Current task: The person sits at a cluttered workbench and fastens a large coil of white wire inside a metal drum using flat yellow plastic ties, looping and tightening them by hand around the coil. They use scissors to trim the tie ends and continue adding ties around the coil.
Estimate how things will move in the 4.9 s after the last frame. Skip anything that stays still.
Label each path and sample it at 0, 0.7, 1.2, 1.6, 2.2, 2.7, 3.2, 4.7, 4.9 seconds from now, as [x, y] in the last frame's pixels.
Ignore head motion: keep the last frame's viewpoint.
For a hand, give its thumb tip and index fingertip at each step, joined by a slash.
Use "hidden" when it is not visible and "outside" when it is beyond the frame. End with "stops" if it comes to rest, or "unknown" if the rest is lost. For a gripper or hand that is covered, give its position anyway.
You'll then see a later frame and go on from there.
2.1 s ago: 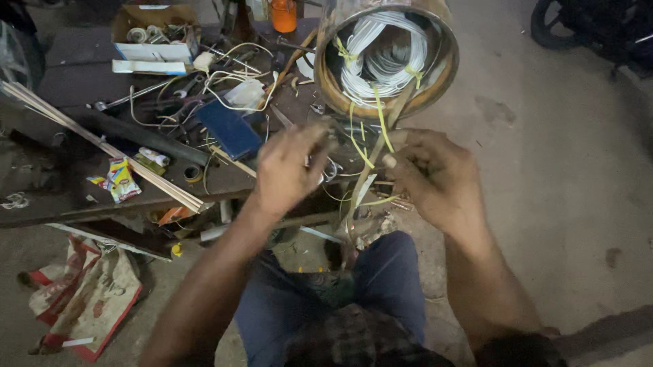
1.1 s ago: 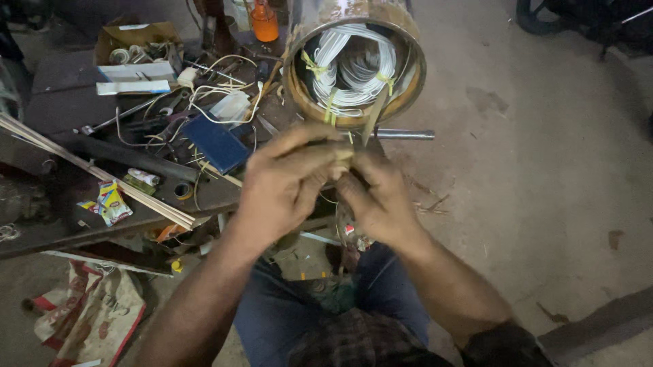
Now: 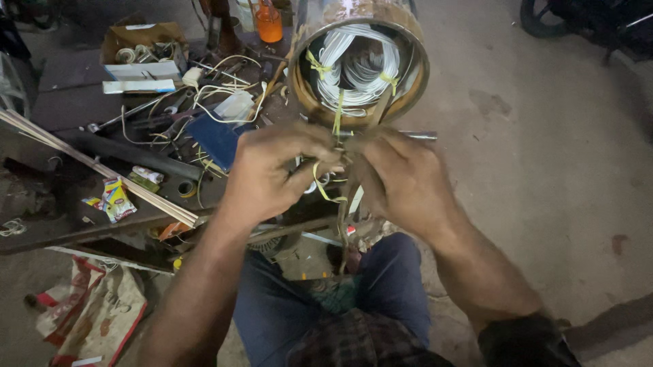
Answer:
flat yellow plastic tie: [329, 168] [325, 120] [327, 123] [345, 130] [335, 128] [338, 123] [348, 111] [333, 124] [334, 125]
left hand: [334, 163]/[331, 155] [334, 150]/[326, 158] [316, 145]/[300, 154] [343, 189]/[348, 182] [340, 165]/[351, 158] [327, 185]/[334, 146] [332, 102]/[299, 50] [314, 139]/[313, 127] [310, 148]/[318, 130]
right hand: [355, 157]/[350, 143] [340, 120]/[314, 94] [390, 67]/[383, 68] [374, 88]/[369, 86] [377, 108]/[365, 92] [372, 101]/[354, 79] [377, 107]/[376, 93] [402, 74]/[404, 53] [389, 96]/[366, 78]

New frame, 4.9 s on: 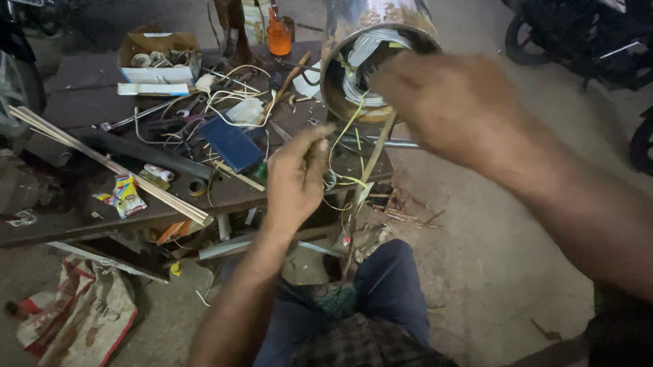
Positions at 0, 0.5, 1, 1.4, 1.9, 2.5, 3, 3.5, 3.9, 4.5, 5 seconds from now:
flat yellow plastic tie: [349, 124] [358, 124] [367, 118] [363, 138] [359, 139] [355, 133] [349, 110] [356, 108] [353, 132] [368, 115] [367, 119]
left hand: [324, 147]/[331, 131] [340, 178]/[351, 160] [351, 132]/[354, 119] [355, 144]/[353, 111] [351, 148]/[338, 116] [349, 144]/[342, 111] [306, 134]/[308, 120] [334, 146]/[316, 126] [344, 147]/[346, 149] [365, 151]/[365, 146] [362, 148]/[366, 153]
right hand: [404, 97]/[383, 80] [395, 102]/[392, 93] [382, 142]/[385, 137] [368, 146]/[373, 138] [362, 153]/[360, 142] [363, 146]/[370, 102] [408, 103]/[397, 93] [397, 124]/[402, 117] [403, 107]/[392, 114] [405, 119]/[394, 108] [391, 112]/[392, 110]

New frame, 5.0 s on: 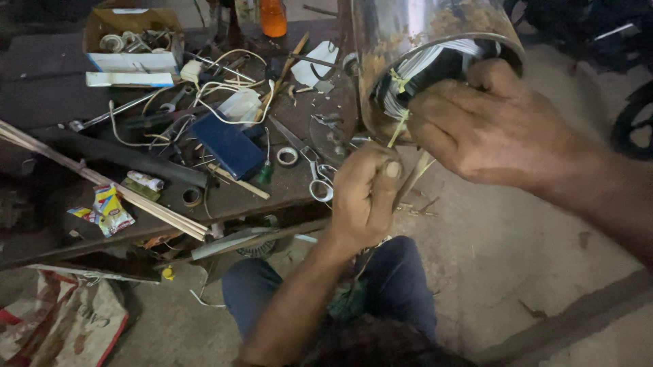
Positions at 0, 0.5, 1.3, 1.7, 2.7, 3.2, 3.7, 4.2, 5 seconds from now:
flat yellow plastic tie: [399, 128] [410, 133] [452, 151] [409, 170] [357, 179] [349, 173] [300, 204] [317, 235] [345, 235]
large metal scissors: [307, 155] [307, 155] [374, 203] [389, 214] [381, 219] [372, 203] [354, 267] [393, 227] [360, 168]
left hand: [394, 163]/[396, 167] [358, 137]/[358, 143] [386, 146]/[381, 103] [378, 126]/[397, 103] [357, 124]/[383, 117] [356, 126]/[371, 130] [282, 163]/[305, 153] [274, 264]/[275, 255] [277, 231]/[279, 220]
right hand: [427, 121]/[429, 118] [437, 205]/[445, 190] [308, 170]/[312, 131] [379, 224]/[371, 219] [381, 266]/[318, 275] [368, 255]/[318, 267] [333, 286]/[327, 289] [368, 231]/[371, 229] [408, 250]/[407, 243]

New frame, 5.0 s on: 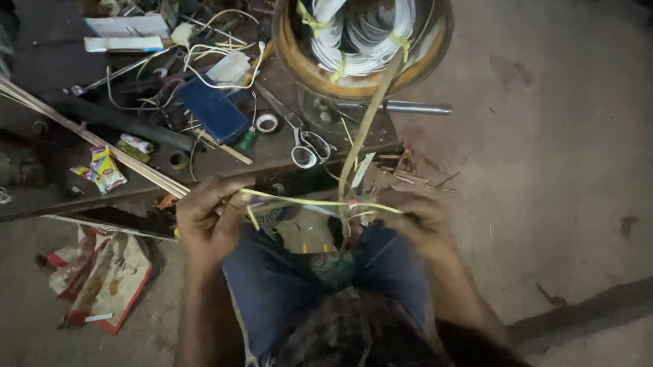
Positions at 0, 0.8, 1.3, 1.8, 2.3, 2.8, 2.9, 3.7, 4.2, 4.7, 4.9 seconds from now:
flat yellow plastic tie: [318, 203] [392, 151] [336, 180] [334, 239] [344, 236] [356, 228] hidden hidden hidden hidden hidden
left hand: [249, 196]/[250, 185] [331, 210]/[342, 218] [323, 242]/[323, 242] [345, 284]/[348, 276] [370, 272]/[371, 262] [327, 195]/[324, 200] [298, 180]/[299, 190] [317, 184]/[307, 168] [333, 169]/[320, 161] [344, 179]/[349, 196] [318, 179]/[323, 193]
right hand: [386, 221]/[384, 215] [414, 198]/[404, 196] [366, 199]/[364, 188] [410, 223]/[410, 212] [398, 265]/[395, 263] [383, 218]/[383, 205] [335, 245]/[330, 236] [381, 218]/[405, 198] [379, 225]/[395, 202] [348, 178]/[340, 185] [418, 154]/[407, 155]

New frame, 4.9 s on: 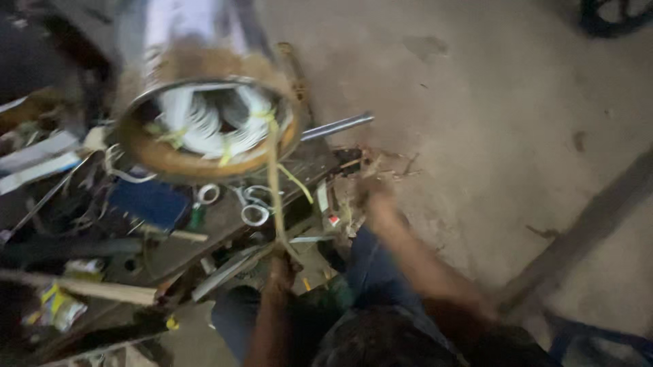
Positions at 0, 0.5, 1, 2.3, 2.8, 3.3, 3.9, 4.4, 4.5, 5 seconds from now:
metal drum with white wire coil: [209, 97] [209, 97] [209, 97] hidden hidden [216, 141] [227, 120] [234, 113] [232, 110] [231, 118]
flat yellow plastic tie: hidden [428, 183] [315, 137] [438, 233] [438, 290] [362, 251] [287, 217] [286, 158] [276, 157] [313, 159]
left hand: [283, 222]/[293, 233] [233, 241]/[252, 254] [281, 260]/[277, 238] unknown
right hand: [362, 164]/[354, 168] [603, 80]/[591, 67] [351, 138]/[364, 74] [470, 203]/[465, 198] [421, 249]/[418, 245] [369, 310]/[350, 292] [327, 174]/[331, 161] [296, 98]/[296, 60] [305, 90]/[297, 55] [309, 83]/[328, 79]

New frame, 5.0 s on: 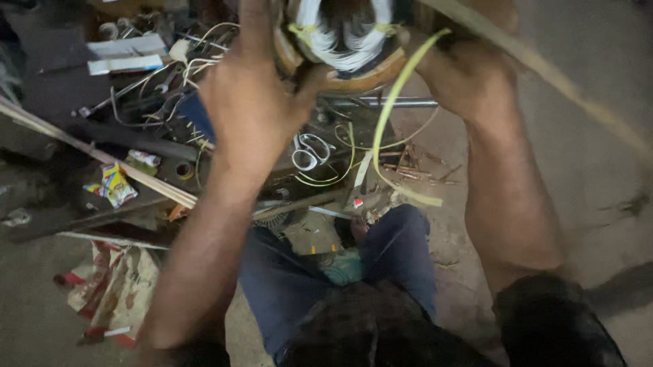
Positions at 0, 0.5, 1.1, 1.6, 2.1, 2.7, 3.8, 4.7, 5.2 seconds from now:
flat yellow plastic tie: [386, 114] [352, 193] [337, 199] [357, 185] [354, 191] [366, 185] [378, 157] [400, 139] [390, 179]
green-handled screwdriver: [250, 144] [250, 144] [249, 144] [250, 159] [302, 43] [333, 134] [349, 124] [359, 118] [347, 139]
left hand: [329, 75]/outside [344, 220]/[331, 176] [256, 142]/[241, 138] [253, 167]/[232, 134] [326, 59]/[293, 25] [360, 147]/[330, 119] [369, 156]/[357, 145] [369, 145]/[358, 148] [368, 202]/[370, 171]
right hand: [408, 38]/[428, 38] [370, 178]/[360, 160] [378, 184]/[368, 165] [377, 184]/[371, 161] [378, 186]/[368, 165] [377, 184]/[374, 162] [391, 77]/[434, 23] [400, 93]/[442, 36] [411, 121]/[424, 133]

